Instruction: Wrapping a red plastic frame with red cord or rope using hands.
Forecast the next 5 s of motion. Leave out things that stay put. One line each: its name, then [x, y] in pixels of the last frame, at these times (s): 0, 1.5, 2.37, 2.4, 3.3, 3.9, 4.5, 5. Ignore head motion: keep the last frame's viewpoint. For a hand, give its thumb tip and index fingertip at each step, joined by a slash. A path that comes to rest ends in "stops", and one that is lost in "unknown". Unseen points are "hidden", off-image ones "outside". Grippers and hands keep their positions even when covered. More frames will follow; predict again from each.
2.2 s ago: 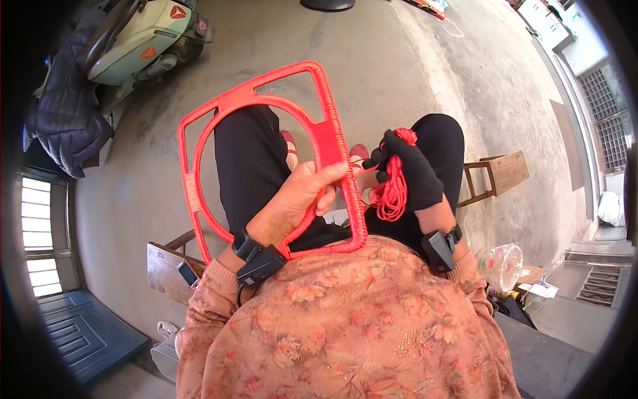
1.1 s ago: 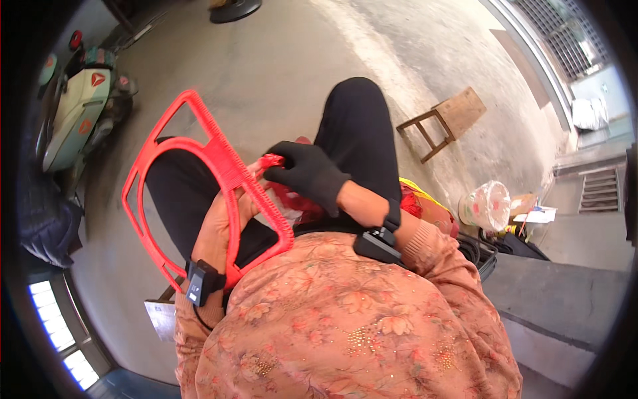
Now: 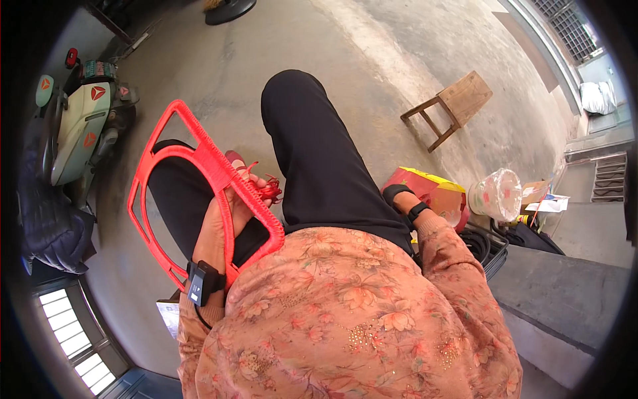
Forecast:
bundle of red cord: [267, 190] [263, 190] [260, 196] [260, 197] [257, 212] [256, 215] [258, 224] [262, 225]
small knife with red string: hidden [375, 97] [299, 133] [303, 135] [273, 167] [283, 168] [288, 176] [278, 171]
left hand: [232, 177]/[254, 174] [236, 172]/[249, 175] [239, 180]/[260, 179] [239, 180]/[259, 179] [260, 180]/[274, 175] [254, 181]/[261, 188] [269, 195]/[273, 201] [276, 196]/[273, 205]
right hand: [385, 200]/[387, 201] [385, 102]/[388, 62] [306, 137]/[303, 127] [309, 135]/[308, 125] [273, 184]/[263, 151] [287, 170]/[278, 142] [290, 176]/[279, 143] [276, 185]/[269, 161]

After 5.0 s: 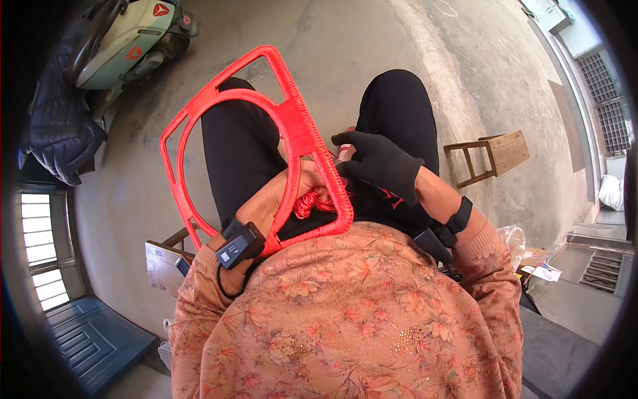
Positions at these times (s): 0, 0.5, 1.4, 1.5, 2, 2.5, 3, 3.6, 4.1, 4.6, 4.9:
red cord-wrapped frame: [254, 155] [255, 153] [255, 155] [257, 154] [254, 156] [256, 154] [255, 155] [256, 164] [255, 178] [259, 185] [260, 187]
bundle of red cord: [313, 201] [311, 201] [310, 208] [313, 209] [312, 212] [322, 203] [333, 166] [380, 136] [528, 291] [456, 317] [448, 315]
small knife with red string: [348, 156] [499, 133] [347, 166] [345, 167] [343, 169] [495, 136] hidden hidden hidden hidden hidden
left hand: [338, 179]/[332, 186] [339, 178]/[333, 186] [341, 188]/[340, 195] [345, 187]/[340, 195] [342, 188]/[343, 193] [345, 181]/[344, 188] [316, 144]/[330, 156] [302, 137]/[332, 151] [273, 133]/[301, 146] [279, 137]/[303, 160] [281, 137]/[304, 161]
right hand: [343, 168]/[339, 143] [497, 105]/[494, 96] [347, 186]/[339, 161] [342, 178]/[333, 152] [342, 175]/[339, 158] [499, 112]/[489, 105] [459, 162]/[464, 154] [382, 132]/[375, 123] [541, 287]/[538, 290] [466, 316]/[469, 321] [462, 318]/[464, 323]

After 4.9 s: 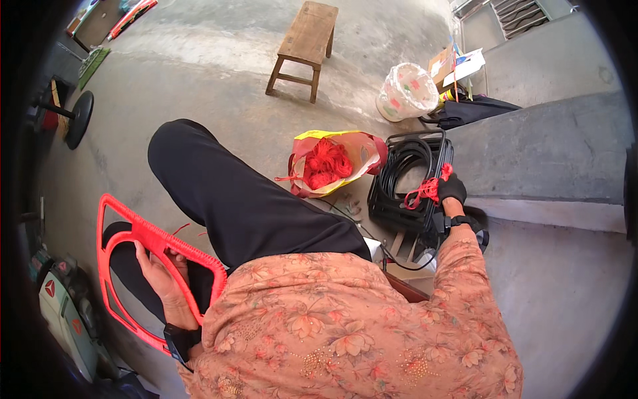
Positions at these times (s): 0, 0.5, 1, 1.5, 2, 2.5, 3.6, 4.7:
red cord-wrapped frame: [155, 275] [153, 282] [143, 277] [159, 300] [184, 313] [187, 316] [340, 398] outside
left hand: [135, 240]/[156, 237] [132, 248]/[148, 241] [151, 236]/[165, 235] [174, 229]/[179, 237] [169, 240]/[174, 244] [158, 247]/[163, 251] [324, 368]/[332, 370] [376, 398]/[379, 398]
right hand: [442, 177]/[450, 178] [436, 164]/[439, 158] [261, 93]/[254, 83] [178, 210]/[175, 205] [173, 227]/[174, 229] [161, 218]/[160, 221] [165, 248]/[167, 252] [170, 255]/[168, 260]

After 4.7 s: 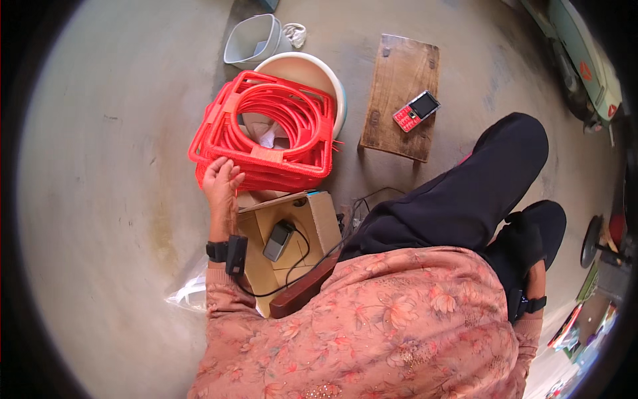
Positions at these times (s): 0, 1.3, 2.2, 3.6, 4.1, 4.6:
left hand: [231, 161]/[227, 158] [278, 161]/[266, 155] [280, 172]/[264, 158] [256, 165]/[258, 165] [252, 172]/[258, 169] [267, 172]/[259, 167]

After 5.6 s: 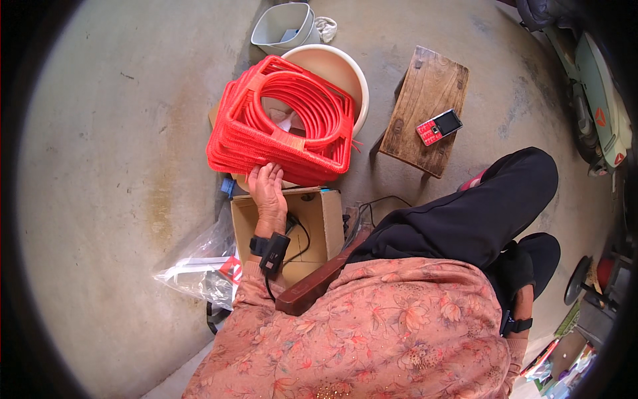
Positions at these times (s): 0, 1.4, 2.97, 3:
left hand: [267, 164]/[261, 161] [264, 168]/[257, 165] [257, 176]/[255, 175] [258, 180]/[255, 179]

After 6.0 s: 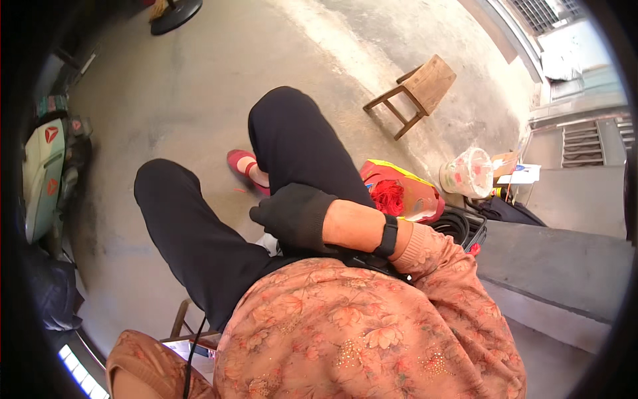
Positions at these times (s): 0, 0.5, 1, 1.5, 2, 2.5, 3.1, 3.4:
black plastic frame: [454, 229] [454, 229] [454, 229] [454, 229] [454, 229] [466, 242] [448, 227] [476, 210]
right hand: [273, 227]/[269, 223] [441, 156]/[442, 153] [418, 263]/[422, 257] [434, 245]/[443, 234] [448, 243]/[458, 234] [453, 232]/[463, 229] [439, 226]/[437, 227] [460, 197]/[457, 195]

